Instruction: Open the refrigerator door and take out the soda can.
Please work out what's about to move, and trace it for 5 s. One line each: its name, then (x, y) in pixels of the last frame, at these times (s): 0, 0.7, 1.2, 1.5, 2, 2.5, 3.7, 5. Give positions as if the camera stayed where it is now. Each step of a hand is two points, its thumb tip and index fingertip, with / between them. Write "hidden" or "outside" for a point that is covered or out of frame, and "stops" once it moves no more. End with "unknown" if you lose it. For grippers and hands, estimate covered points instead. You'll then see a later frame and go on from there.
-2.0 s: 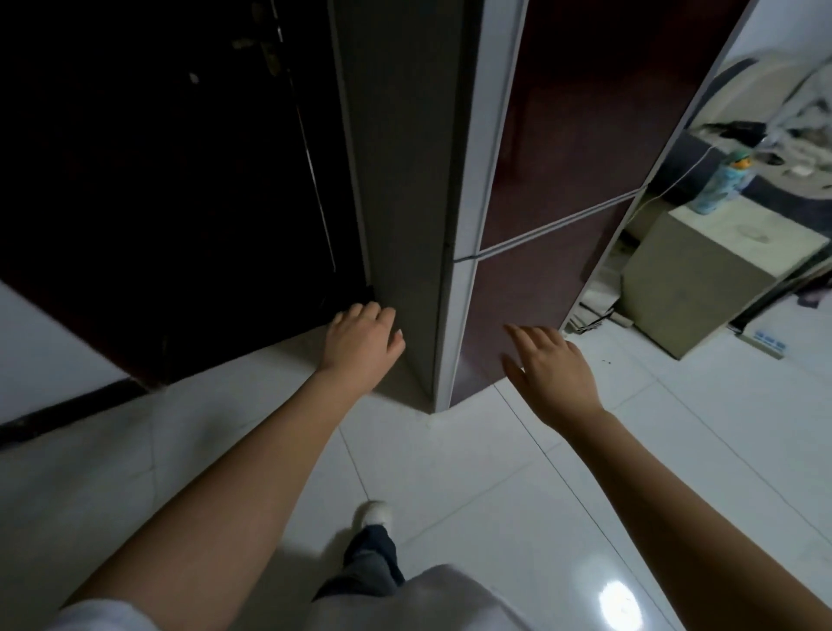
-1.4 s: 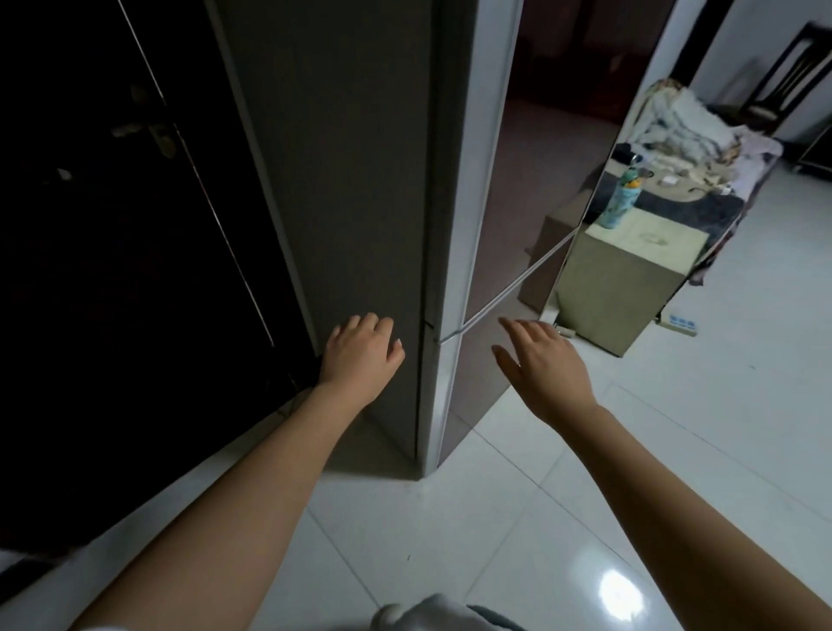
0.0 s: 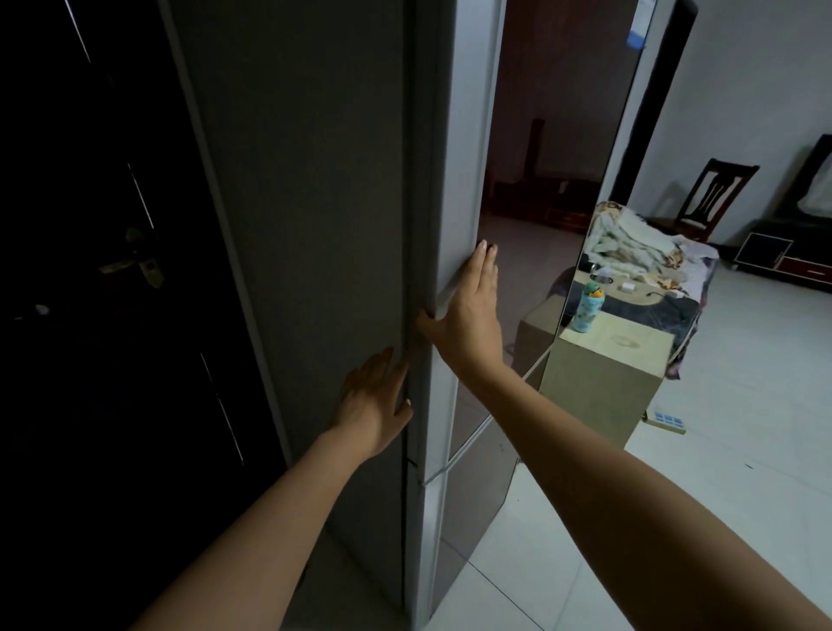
dark red upper refrigerator door: (526, 208) (539, 207) (575, 246) (620, 258) (662, 260) (698, 250) (676, 240) (576, 253)
left hand: (412, 394)/(406, 342) (442, 398)/(436, 360) (563, 459)/(554, 408) (685, 497)/(666, 436) (803, 516)/(780, 440) outside outside outside
right hand: (415, 310)/(486, 239) (442, 323)/(513, 248) (605, 370)/(667, 298) (746, 389)/(790, 327) outside outside outside outside

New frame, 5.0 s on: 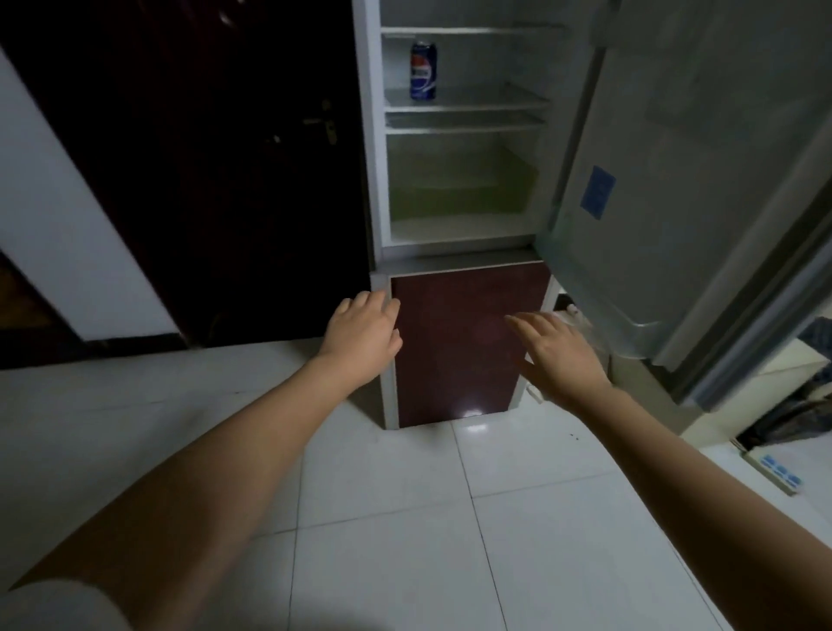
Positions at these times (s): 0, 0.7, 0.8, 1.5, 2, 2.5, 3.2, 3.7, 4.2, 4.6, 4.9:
blue Pepsi soda can: (422, 70) (422, 70) (422, 70) (422, 70) (422, 70) (422, 70) (424, 71) (427, 71) (438, 68) (448, 73) (455, 106)
left hand: (396, 325)/(391, 299) (446, 299)/(433, 274) (445, 287)/(432, 263) (428, 190)/(421, 175) (431, 111)/(426, 93) (429, 102)/(421, 88) (416, 112)/(408, 102) (416, 115)/(409, 107) (418, 116)/(410, 98) (427, 112)/(419, 101) (427, 137)/(434, 142)
right hand: (509, 350)/(506, 312) (519, 314)/(517, 280) (518, 301)/(518, 268) (479, 197)/(484, 178) (465, 110)/(469, 89) (445, 82)/(449, 64) (416, 78)/(430, 64) (419, 79)/(430, 64) (428, 78)/(443, 59) (438, 83)/(453, 62) (444, 117)/(461, 96)

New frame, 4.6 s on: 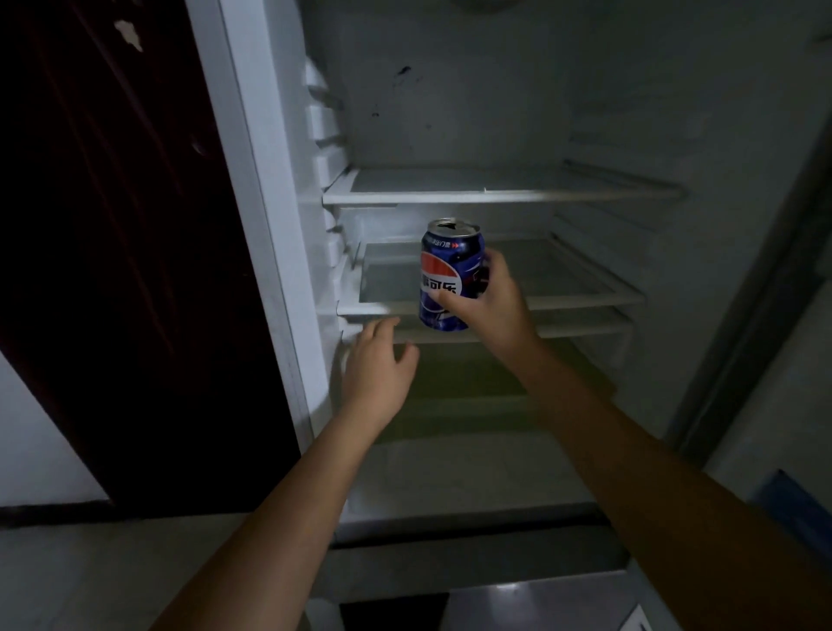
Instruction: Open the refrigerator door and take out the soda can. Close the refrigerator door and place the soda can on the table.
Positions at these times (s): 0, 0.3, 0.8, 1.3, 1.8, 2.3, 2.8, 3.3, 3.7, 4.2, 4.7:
dark red upper refrigerator door: (789, 429) (789, 429) (789, 429) (789, 429) (789, 429) (789, 429) (789, 429) (789, 429) outside outside outside
blue Pepsi soda can: (451, 276) (463, 347) (498, 563) outside hidden hidden hidden hidden hidden hidden hidden
left hand: (411, 336)/(399, 308) (406, 392)/(422, 391) (430, 588)/(449, 582) outside unknown
right hand: (431, 293)/(462, 251) (437, 372)/(476, 319) (479, 605)/(520, 517) outside unknown

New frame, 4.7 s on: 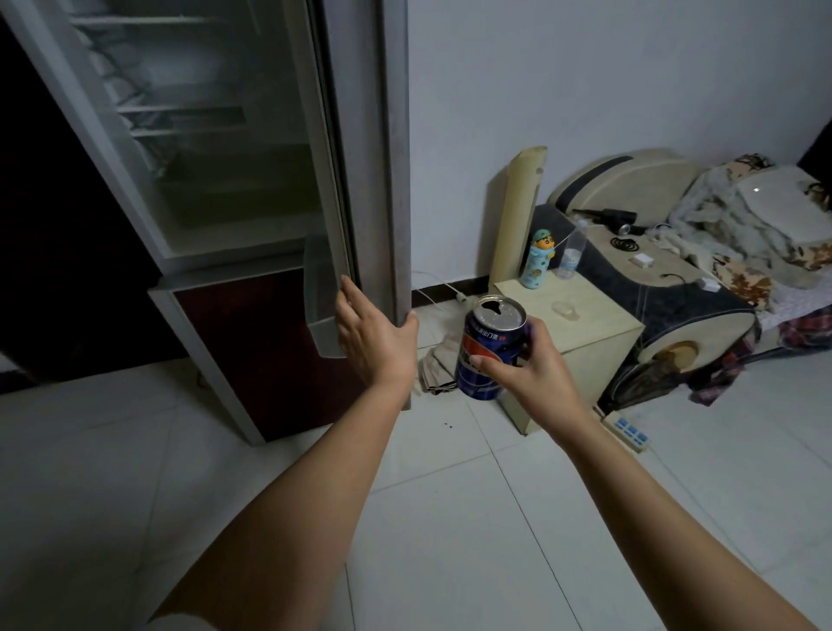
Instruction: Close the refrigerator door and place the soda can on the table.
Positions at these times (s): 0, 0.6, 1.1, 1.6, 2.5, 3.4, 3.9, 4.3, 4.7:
dark red upper refrigerator door: (358, 182) (290, 177) (245, 144) (216, 127) (183, 110) (123, 117) (107, 168) stops
blue Pepsi soda can: (491, 347) (350, 339) (216, 294) (165, 263) (151, 214) (126, 226) (116, 300) (51, 436) outside
left hand: (411, 307)/(338, 274) (262, 317)/(208, 263) (147, 312)/(98, 252) (106, 283)/(74, 221) (100, 233)/(83, 185) (113, 229)/(100, 186) (147, 312)/(139, 326) (119, 416)/(103, 457) (95, 540)/(63, 597)
right hand: (473, 356)/(504, 310) (331, 351)/(357, 304) (192, 307)/(227, 264) (147, 273)/(172, 238) (137, 224)/(160, 196) (103, 229)/(149, 210) (97, 306)/(139, 283) (33, 435)/(83, 418) outside/(15, 611)

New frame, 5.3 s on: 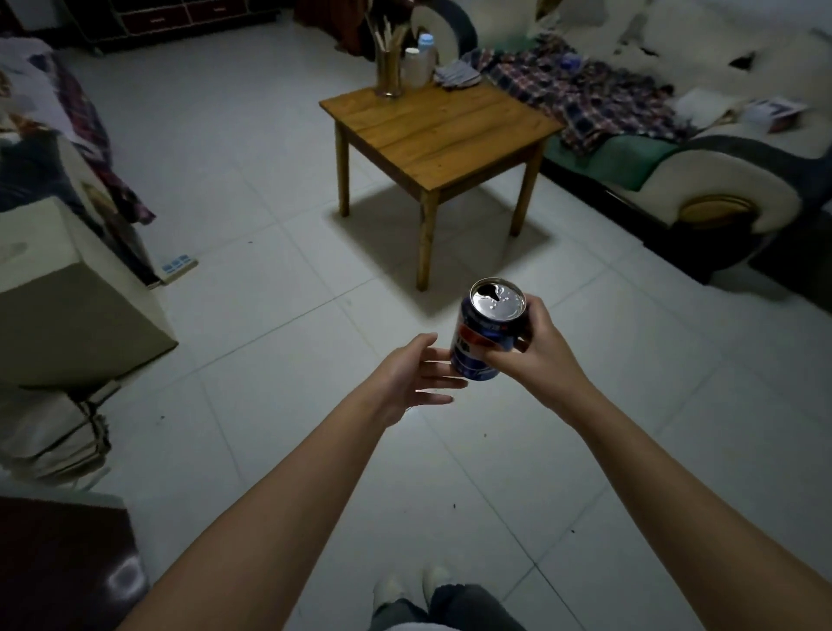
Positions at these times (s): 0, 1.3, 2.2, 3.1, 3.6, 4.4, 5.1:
blue Pepsi soda can: (487, 329) (710, 177) (648, 68) (555, 25) (509, 30) (483, 77) (477, 88)
left hand: (435, 340)/(461, 362) (645, 199)/(656, 220) (604, 97)/(615, 106) (525, 57)/(536, 60) (489, 57)/(498, 59) (475, 104)/(472, 102) (472, 112)/(468, 112)
right hand: (466, 348)/(492, 298) (688, 193)/(710, 167) (635, 83)/(644, 68) (549, 39)/(546, 27) (507, 44)/(501, 34) (482, 88)/(477, 80) (480, 100)/(471, 93)

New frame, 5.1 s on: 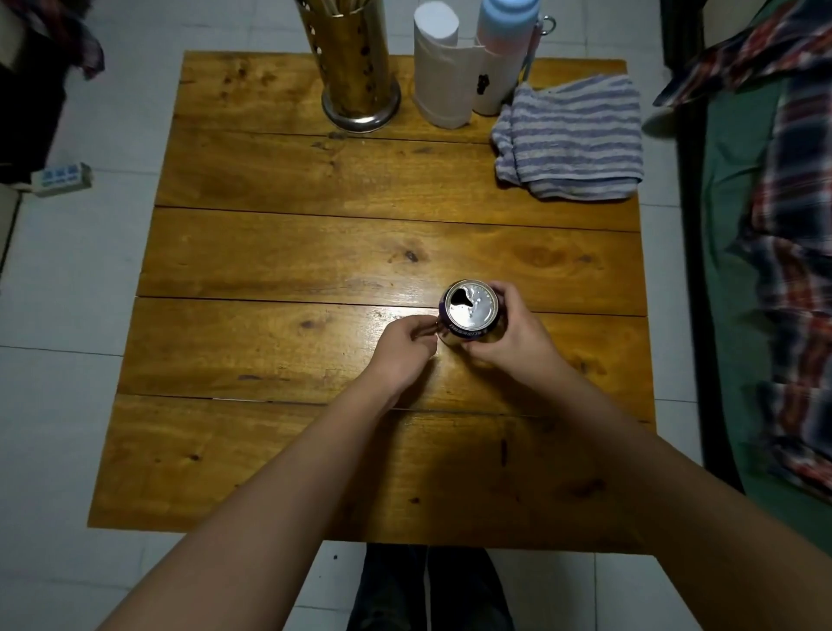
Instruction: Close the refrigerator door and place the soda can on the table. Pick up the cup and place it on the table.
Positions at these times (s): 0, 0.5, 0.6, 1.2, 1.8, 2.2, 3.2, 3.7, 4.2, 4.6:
left hand: (431, 343)/(441, 322) (434, 348)/(440, 323) (433, 348)/(439, 322) (357, 335)/(352, 282) outside unknown
right hand: (457, 346)/(478, 285) (466, 347)/(477, 282) (471, 346)/(482, 278) (532, 330)/(528, 248) outside outside outside outside outside outside

